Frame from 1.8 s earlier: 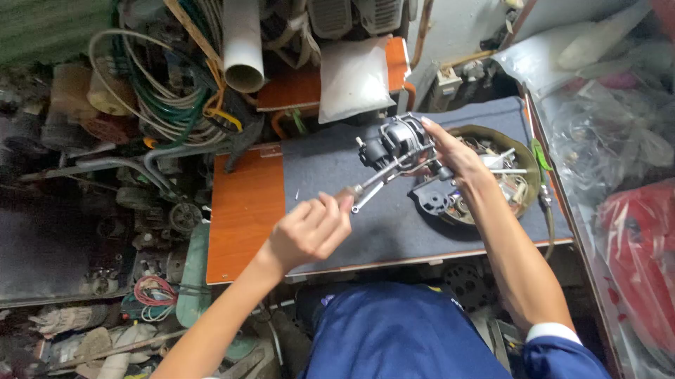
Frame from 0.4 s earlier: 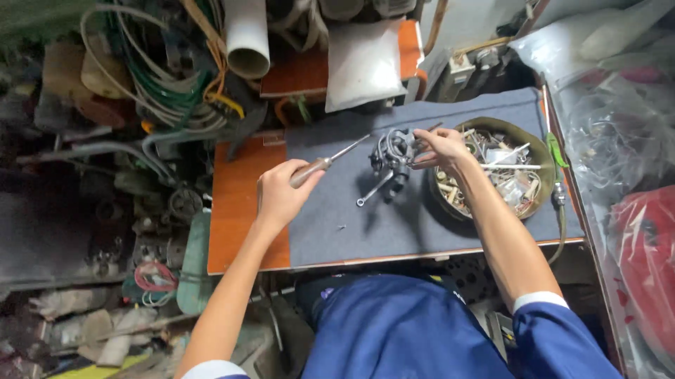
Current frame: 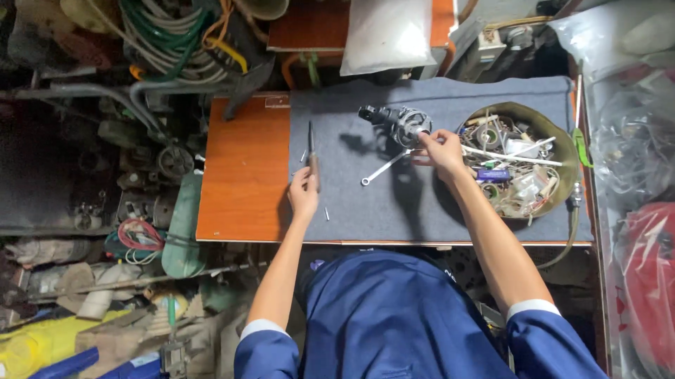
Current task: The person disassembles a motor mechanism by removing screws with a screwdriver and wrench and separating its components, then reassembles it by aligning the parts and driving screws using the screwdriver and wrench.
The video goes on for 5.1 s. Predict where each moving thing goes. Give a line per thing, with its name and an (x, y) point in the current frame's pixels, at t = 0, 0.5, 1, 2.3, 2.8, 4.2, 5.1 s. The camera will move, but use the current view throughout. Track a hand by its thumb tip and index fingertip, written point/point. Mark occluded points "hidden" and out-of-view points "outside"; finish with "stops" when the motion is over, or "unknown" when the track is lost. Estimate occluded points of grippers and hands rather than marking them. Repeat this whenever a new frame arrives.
grey metal fan motor assembly: (406, 126) (389, 146) (393, 152) (382, 156) (388, 129) (392, 133) (419, 154)
wooden-handled screwdriver: (313, 158) (337, 145) stops
left hand: (314, 175)/(309, 168) (335, 210)/(326, 216) (369, 158)/(367, 160) (363, 135)/(359, 139) (350, 104)/(358, 110) (324, 136)/(337, 135) (358, 159)/(359, 164)
right hand: (422, 133)/(426, 142) (401, 159)/(419, 164) (402, 174)/(418, 160) (396, 161)/(404, 145) (414, 127)/(410, 116) (413, 121)/(417, 84) (443, 135)/(430, 137)

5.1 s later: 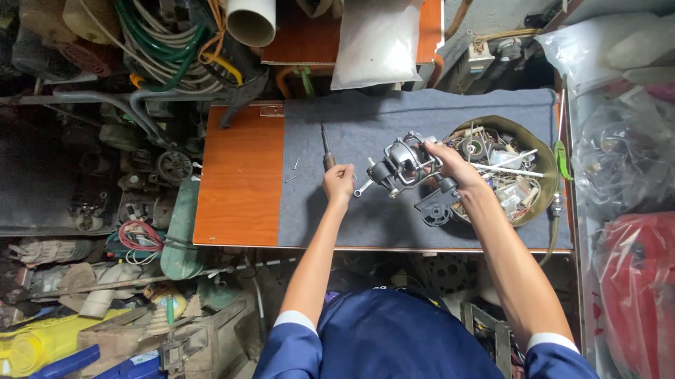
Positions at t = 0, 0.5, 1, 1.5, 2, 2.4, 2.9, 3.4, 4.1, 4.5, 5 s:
grey metal fan motor assembly: (406, 163) (413, 173) (394, 163) (391, 157) (399, 173) (399, 165) (395, 159) (394, 163) stops
left hand: (351, 166)/(352, 171) (363, 158)/(370, 160) (347, 155)/(349, 156) (417, 203)/(402, 197) (380, 172)/(379, 164) (389, 186)/(395, 173) (395, 174)/(392, 157) (394, 171)/(392, 148) (392, 185)/(394, 170) (387, 185)/(384, 171) (382, 170)/(377, 165)
right hand: (429, 145)/(418, 147) (436, 167)/(428, 141) (420, 172)/(414, 146) (413, 135)/(400, 138) (432, 144)/(398, 143) (428, 123)/(404, 130) (420, 134)/(401, 136) (416, 134)/(397, 141) (411, 130)/(389, 141) (408, 127)/(388, 141) (405, 127)/(386, 137)

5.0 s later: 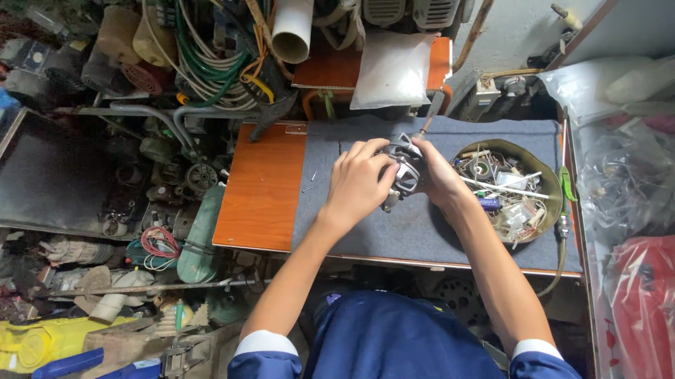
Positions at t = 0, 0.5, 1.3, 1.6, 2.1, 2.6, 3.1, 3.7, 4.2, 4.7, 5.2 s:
left hand: (396, 169)/(391, 166) (387, 152)/(387, 148) (404, 161)/(401, 156) (404, 164)/(404, 157) (397, 174)/(407, 159) (402, 166)/(397, 161) (404, 167)/(399, 162) (399, 171)/(393, 155) (401, 172)/(399, 158) (399, 165)/(396, 152) (335, 158)/(335, 158)

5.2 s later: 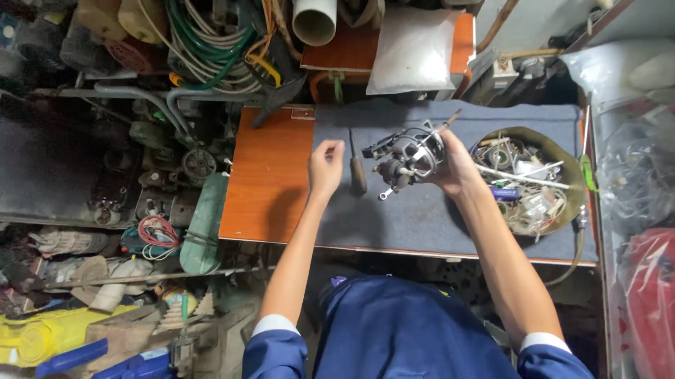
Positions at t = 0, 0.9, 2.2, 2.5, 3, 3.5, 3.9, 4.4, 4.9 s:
grey metal fan motor assembly: (413, 156) (378, 176) (419, 163) (427, 156) (446, 163) (455, 170) (457, 174) (454, 178) (455, 179)
small silver combination wrench: (390, 191) (411, 164) hidden hidden hidden hidden hidden hidden hidden
small silver screw: hidden hidden (380, 147) (376, 141) (392, 139) hidden hidden hidden hidden
left hand: (341, 145)/(340, 145) (327, 190)/(324, 187) (382, 152)/(374, 149) (379, 142)/(370, 142) (393, 141)/(386, 139) (451, 172)/(459, 158) (455, 180)/(464, 167) (444, 190)/(465, 174) (441, 198)/(464, 181)
right hand: (437, 130)/(422, 136) (397, 150)/(385, 159) (455, 143)/(423, 159) (455, 143)/(447, 168) (477, 144)/(449, 130) (467, 128)/(435, 136) (463, 128)/(435, 138) (461, 123)/(433, 144) (461, 115)/(432, 142)

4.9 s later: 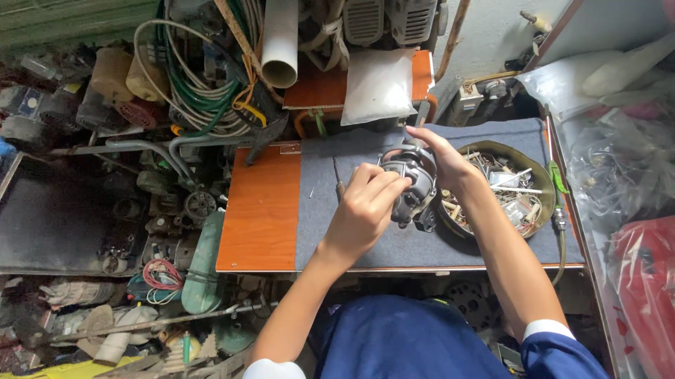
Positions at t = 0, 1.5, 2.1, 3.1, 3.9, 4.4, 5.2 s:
grey metal fan motor assembly: (409, 184) (412, 189) (410, 190) (401, 177) (396, 218) (406, 204) (418, 199)
wooden-handled screwdriver: (340, 185) (340, 185) (340, 185) (340, 185) (351, 186) (348, 183) (368, 194)
small silver combination wrench: hidden hidden hidden (372, 205) (392, 190) (374, 210) (383, 211)
left hand: (390, 200)/(405, 181) (395, 196)/(404, 184) (402, 188)/(403, 182) (335, 171)/(332, 178) (358, 197)/(345, 197) (340, 190)/(339, 186) (356, 200)/(354, 191)
right hand: (412, 129)/(393, 156) (402, 140)/(392, 163) (403, 140)/(395, 157) (417, 133)/(399, 154) (415, 191)/(403, 201) (430, 175)/(417, 184) (440, 168)/(426, 178)

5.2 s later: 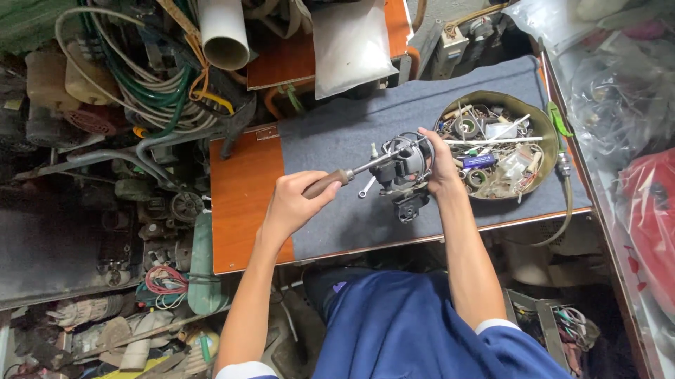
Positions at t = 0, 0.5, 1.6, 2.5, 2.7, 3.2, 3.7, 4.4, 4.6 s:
wooden-handled screwdriver: (348, 175) (358, 175) (344, 174) (354, 177) (353, 179) (351, 181) (345, 178) (343, 182) (333, 190)
left hand: (336, 186)/(333, 176) (343, 181)/(339, 172) (343, 184)/(317, 188) (326, 177)/(332, 182) (337, 188)/(334, 175) (331, 192)/(328, 174) (325, 187)/(321, 166) (317, 178)/(327, 174) (325, 191)/(323, 182)

